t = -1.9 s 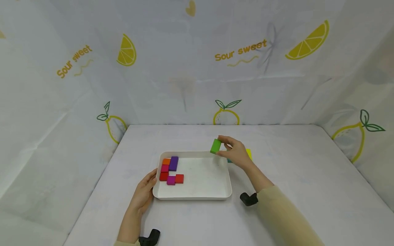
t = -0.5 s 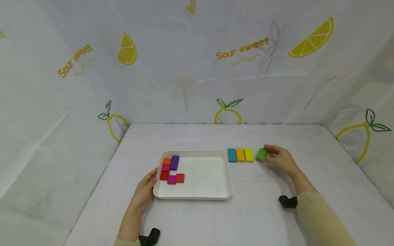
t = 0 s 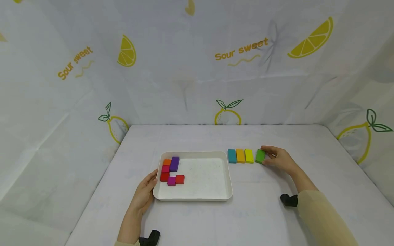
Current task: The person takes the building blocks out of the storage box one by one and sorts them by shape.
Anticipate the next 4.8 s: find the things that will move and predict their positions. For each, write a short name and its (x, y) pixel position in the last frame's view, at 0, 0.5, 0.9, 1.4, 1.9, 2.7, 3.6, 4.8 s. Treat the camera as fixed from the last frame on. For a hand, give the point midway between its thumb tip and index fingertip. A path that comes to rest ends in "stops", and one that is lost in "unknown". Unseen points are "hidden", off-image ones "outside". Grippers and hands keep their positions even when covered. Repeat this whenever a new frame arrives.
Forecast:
right hand: (266, 156) (265, 155) (264, 154) (264, 154) (248, 142) (182, 163) (178, 165) (183, 163)

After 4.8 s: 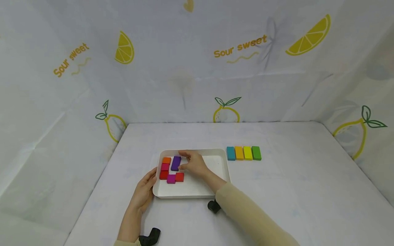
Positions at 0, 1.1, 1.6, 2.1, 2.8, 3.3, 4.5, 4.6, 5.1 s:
purple rectangular block: (176, 163) (176, 163) (176, 164) (182, 156) (234, 143) (262, 147) (267, 154) stops
right hand: (182, 161) (179, 162) (180, 162) (187, 155) (241, 141) (269, 145) (274, 152) stops

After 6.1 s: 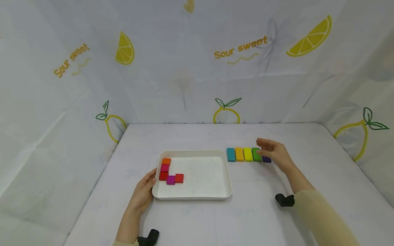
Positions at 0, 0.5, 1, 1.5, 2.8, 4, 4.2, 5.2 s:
bright red square block: (179, 178) (179, 178) (179, 178) (179, 178) (179, 178) (220, 154) (229, 154) (233, 167)
right hand: (262, 145) (223, 152) (192, 166) (183, 174) (181, 177) (225, 153) (234, 152) (238, 166)

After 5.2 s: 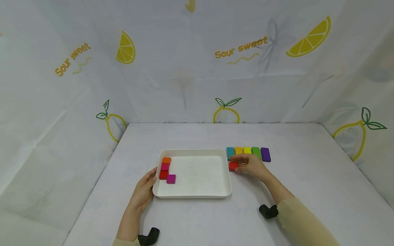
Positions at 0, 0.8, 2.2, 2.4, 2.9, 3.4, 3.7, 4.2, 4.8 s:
right hand: (238, 165) (236, 166) (231, 157) (214, 160) (182, 171) (174, 176) (174, 177) (174, 178) (178, 176)

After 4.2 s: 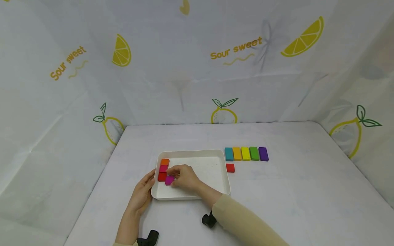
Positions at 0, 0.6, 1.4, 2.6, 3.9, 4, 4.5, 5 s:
magenta square block: (169, 180) (172, 179) (195, 160) (242, 162) (240, 168) stops
right hand: (172, 180) (176, 177) (199, 158) (246, 160) (243, 166) (243, 166) (243, 164) (216, 161)

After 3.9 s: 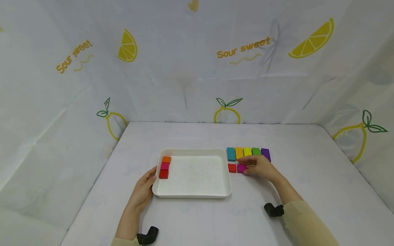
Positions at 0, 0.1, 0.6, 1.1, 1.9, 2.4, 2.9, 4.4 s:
dark red square block: (164, 174) (164, 174) (164, 174) (164, 174) (164, 174) (164, 174) (163, 176) (171, 169)
right hand: (246, 166) (246, 166) (246, 165) (219, 160) (171, 172) (170, 174) (169, 175) (175, 169)

